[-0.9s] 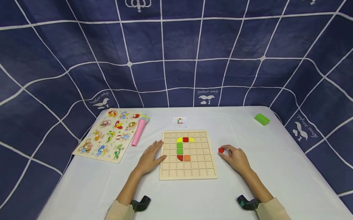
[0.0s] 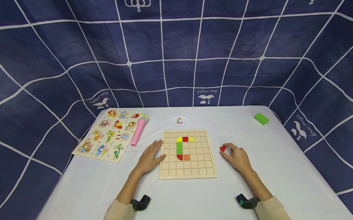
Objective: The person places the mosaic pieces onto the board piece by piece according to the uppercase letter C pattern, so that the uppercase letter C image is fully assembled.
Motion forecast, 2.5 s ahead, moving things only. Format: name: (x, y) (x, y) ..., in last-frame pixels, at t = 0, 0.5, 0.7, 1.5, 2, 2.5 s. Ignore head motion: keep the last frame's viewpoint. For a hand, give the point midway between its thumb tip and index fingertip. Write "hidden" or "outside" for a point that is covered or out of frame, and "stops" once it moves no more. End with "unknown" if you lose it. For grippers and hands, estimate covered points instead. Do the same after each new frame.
red quarter-circle mosaic piece: (222, 149) (222, 148) (222, 148) (206, 149) (195, 156) (193, 157)
right hand: (222, 151) (223, 150) (222, 151) (205, 152) (193, 159) (191, 159)

